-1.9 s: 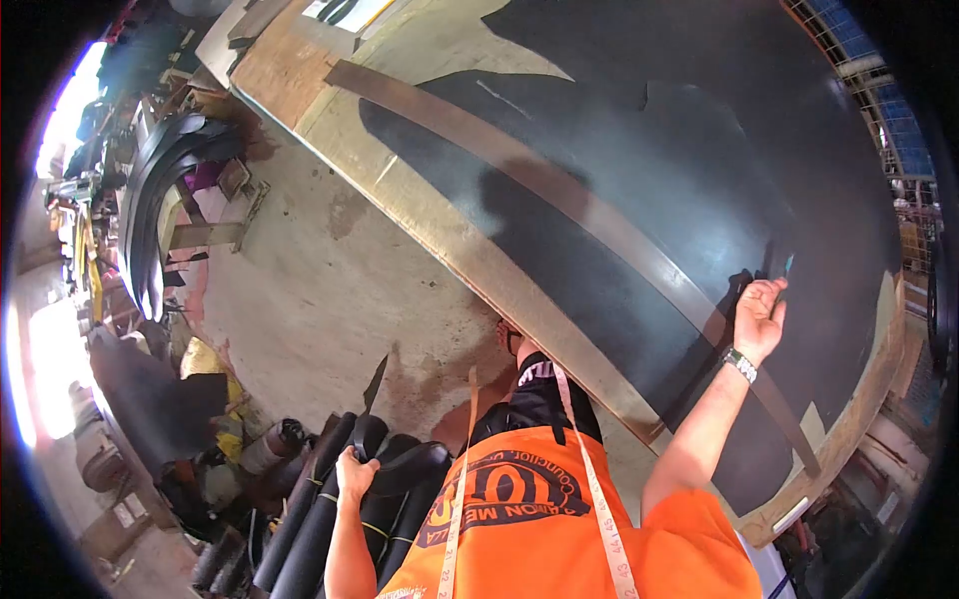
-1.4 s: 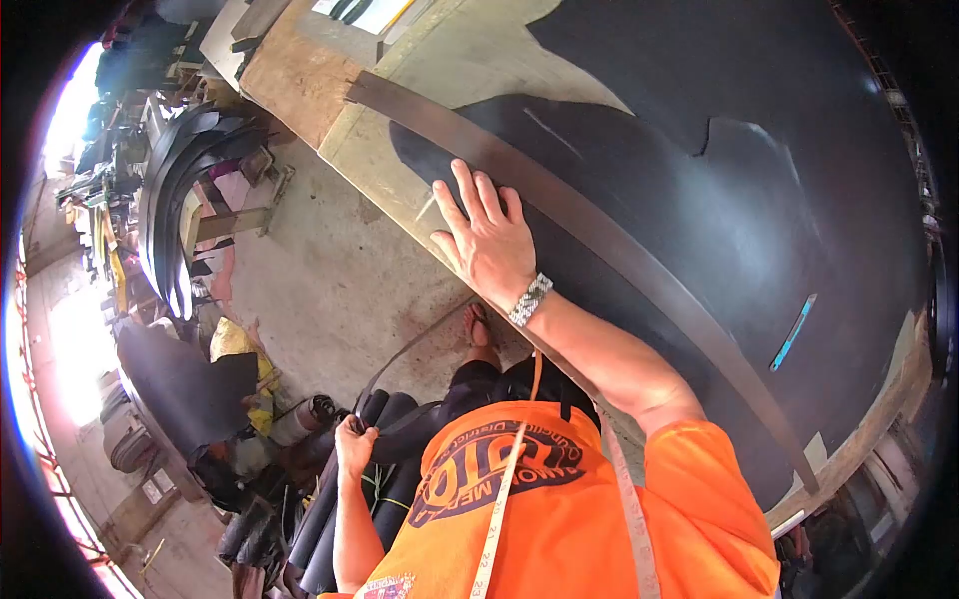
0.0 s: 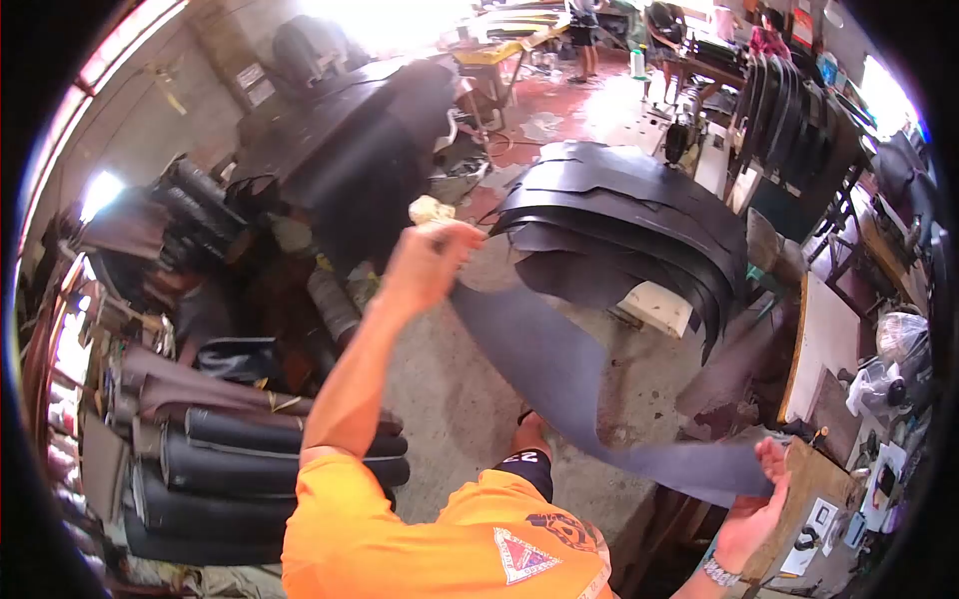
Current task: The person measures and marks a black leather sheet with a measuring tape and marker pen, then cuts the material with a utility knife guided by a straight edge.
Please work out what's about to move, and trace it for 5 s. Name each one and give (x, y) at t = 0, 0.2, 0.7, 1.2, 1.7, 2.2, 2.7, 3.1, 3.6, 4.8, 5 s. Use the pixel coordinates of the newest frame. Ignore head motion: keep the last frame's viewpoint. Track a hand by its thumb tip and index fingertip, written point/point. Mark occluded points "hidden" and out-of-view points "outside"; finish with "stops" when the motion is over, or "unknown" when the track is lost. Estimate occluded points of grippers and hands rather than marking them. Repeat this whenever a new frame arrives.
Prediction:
long black leather offcut: (562, 367) (563, 259) (638, 184) (652, 207) hidden hidden hidden hidden hidden hidden hidden
left hand: (470, 232)/(479, 238) (432, 112)/(444, 127) (469, 95)/(481, 102) (439, 300)/(425, 311) (551, 363)/(538, 360) (632, 514)/(639, 509) outside outside outside outside outside
right hand: (789, 473)/(775, 443) (810, 321)/(792, 303) (767, 173)/(757, 170) (671, 419)/(666, 422) (562, 534)/(562, 534) (389, 594)/(392, 592) outside outside unknown

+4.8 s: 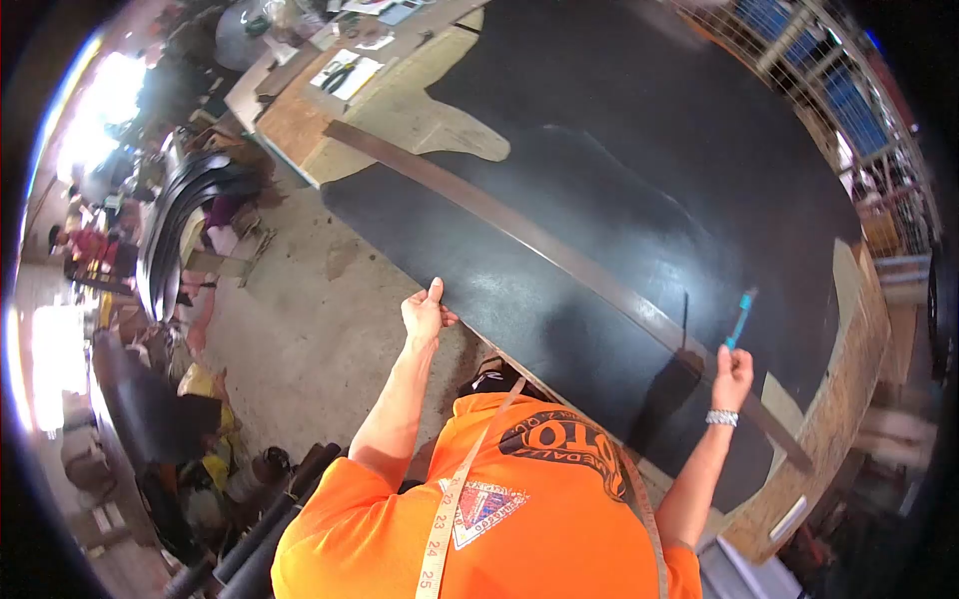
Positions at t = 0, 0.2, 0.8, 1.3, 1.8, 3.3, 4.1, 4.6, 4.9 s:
blue utility knife: (740, 320) (769, 434) (764, 515) (770, 487) stops
large black leather sheet: (629, 210) (625, 229) (687, 269) (660, 263) (672, 266) (757, 275) (635, 243) (629, 269) (635, 280)
left hand: (438, 275)/(443, 297) (437, 279)/(442, 299) (477, 312)/(473, 317) (450, 285)/(446, 293) (447, 273)/(453, 272) (48, 194)/(197, 62) (422, 228)/(422, 234) (506, 311)/(506, 315) (542, 346)/(543, 349)
right hand: (723, 350)/(726, 359) (746, 445)/(744, 451) (762, 511)/(769, 513) (744, 494)/(747, 499) (689, 476)/(652, 471) unknown

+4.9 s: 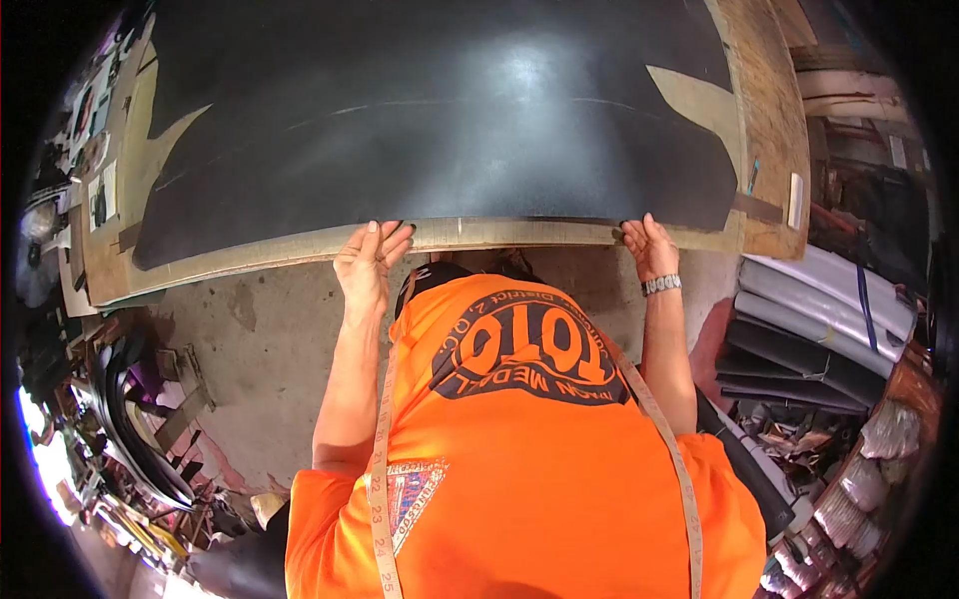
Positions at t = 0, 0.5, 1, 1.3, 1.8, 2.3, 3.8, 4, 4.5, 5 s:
large black leather sheet: (442, 90) (409, 46) outside outside outside outside (426, 36) (429, 37) (459, 33) (454, 26)
left hand: (372, 224)/(380, 226) (301, 158)/(283, 158) outside outside outside outside (362, 139)/(371, 145) (356, 142)/(370, 150) (371, 140)/(377, 150) (357, 120)/(355, 151)
right hand: (650, 214)/(644, 218) (696, 197)/(687, 201) (694, 49)/(703, 70) outside outside outside (576, 176)/(565, 173) (592, 184)/(579, 180) (596, 200)/(585, 197) (761, 200)/(757, 196)

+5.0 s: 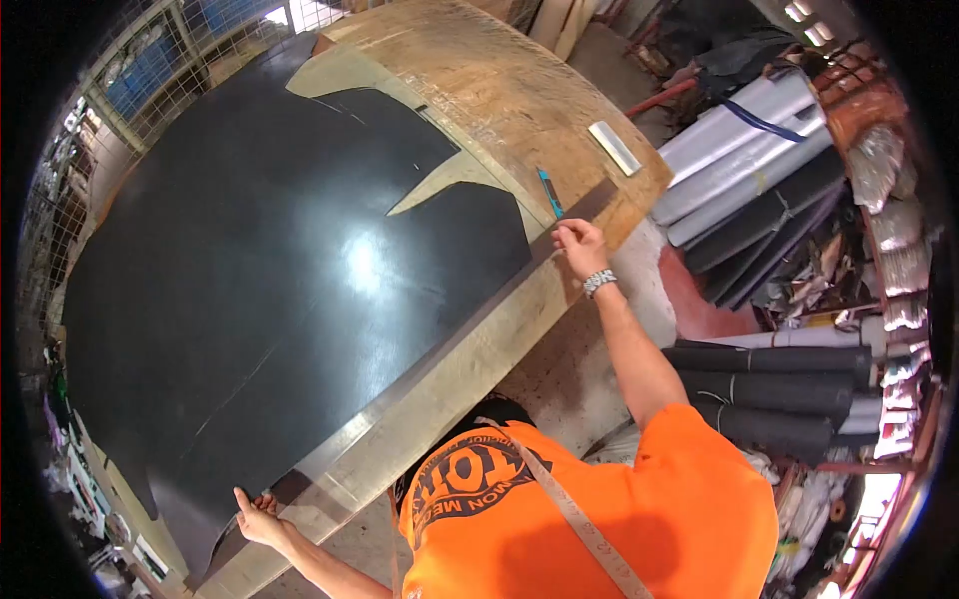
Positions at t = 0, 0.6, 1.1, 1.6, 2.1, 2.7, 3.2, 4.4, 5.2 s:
large black leather sheet: (262, 285) (257, 301) (262, 302) (264, 261) (264, 265) (242, 350) stops
long metal straight edge: (405, 385) (519, 277) (535, 254) (527, 183) (564, 208) (574, 211) (191, 580) stops
left hand: (235, 487)/(251, 500) (276, 507)/(294, 517) (365, 428)/(377, 452) (524, 236)/(515, 202) (495, 291)/(472, 255) (351, 445)/(317, 437) (258, 531)/(230, 527) (173, 577)/(169, 570) (157, 568)/(156, 563)
right hand: (559, 227)/(555, 226) (547, 195)/(554, 188) (592, 212)/(585, 192) (559, 175)/(551, 153) (589, 204)/(582, 175) (579, 175)/(579, 171) (390, 381)/(383, 356) (224, 593)/(222, 583) outside

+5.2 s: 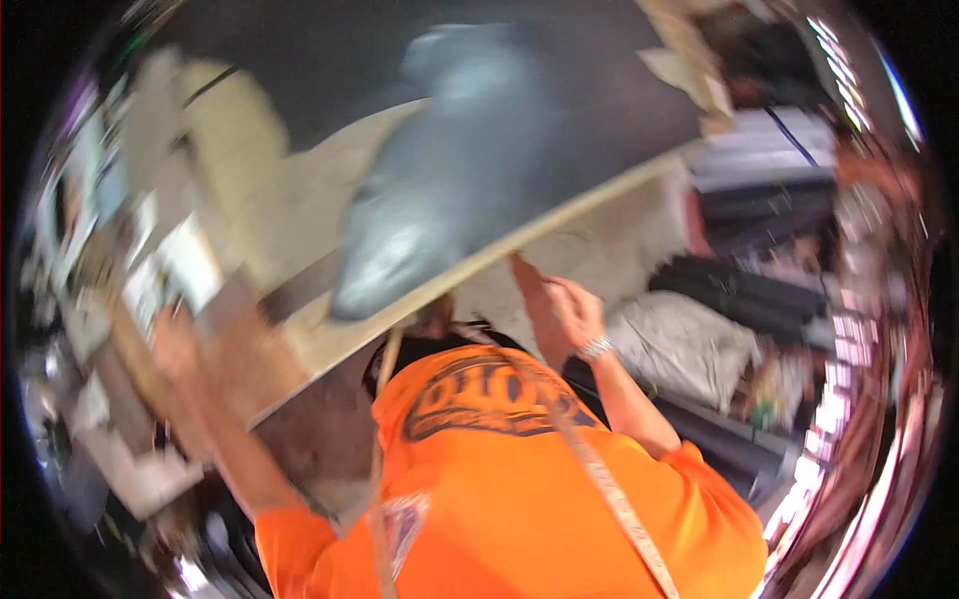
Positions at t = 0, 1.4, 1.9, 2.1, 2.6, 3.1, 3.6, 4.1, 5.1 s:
large black leather sheet: (479, 97) (479, 97) (495, 35) (513, 42) (531, 112) stops
left hand: (180, 305)/(176, 300) (597, 197)/(595, 164) (610, 150)/(596, 149) (611, 149)/(598, 148) (592, 195)/(588, 171) stops
right hand: (554, 291)/(549, 281) (692, 204)/(690, 198) (674, 196)/(670, 193) (671, 193)/(666, 191) (618, 178)/(619, 176) (606, 182)/(609, 184) (610, 180)/(612, 179) (608, 170)/(611, 171) (607, 181)/(610, 181)

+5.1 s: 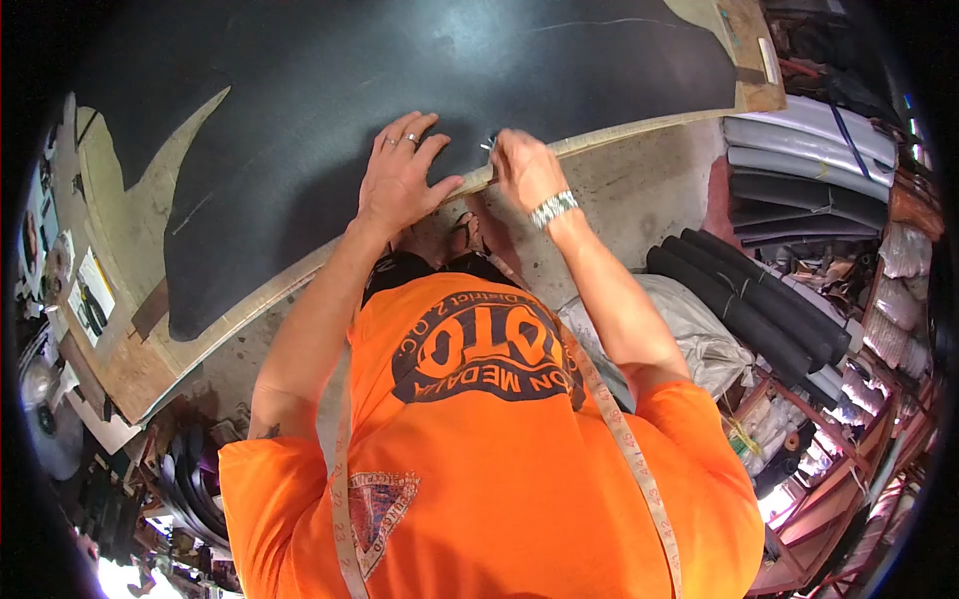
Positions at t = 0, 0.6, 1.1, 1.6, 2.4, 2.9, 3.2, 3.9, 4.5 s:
large black leather sheet: (360, 67) (360, 67) (360, 67) (360, 67) (360, 67) (360, 67) (500, 12) outside outside
long metal straight edge: (150, 308) (150, 308) (150, 308) (150, 308) (150, 308) (150, 308) (150, 308) (752, 85) (585, 74)
thin silver marker pen: (490, 144) (517, 195) (312, 297) hidden hidden hidden hidden hidden hidden
left hand: (454, 178)/(444, 140) (478, 196)/(470, 163) (301, 308)/(288, 306) (111, 365)/(113, 370) (380, 261)/(379, 251) (558, 150)/(554, 147) (557, 145)/(550, 146) (640, 114)/(598, 127) (301, 251)/(294, 244)
right hand: (499, 155)/(506, 156) (522, 190)/(523, 198) (363, 268)/(365, 273) (323, 280)/(327, 278) (529, 241)/(522, 241) (762, 150)/(757, 146) (779, 105)/(776, 95) (770, 94)/(768, 78) unknown

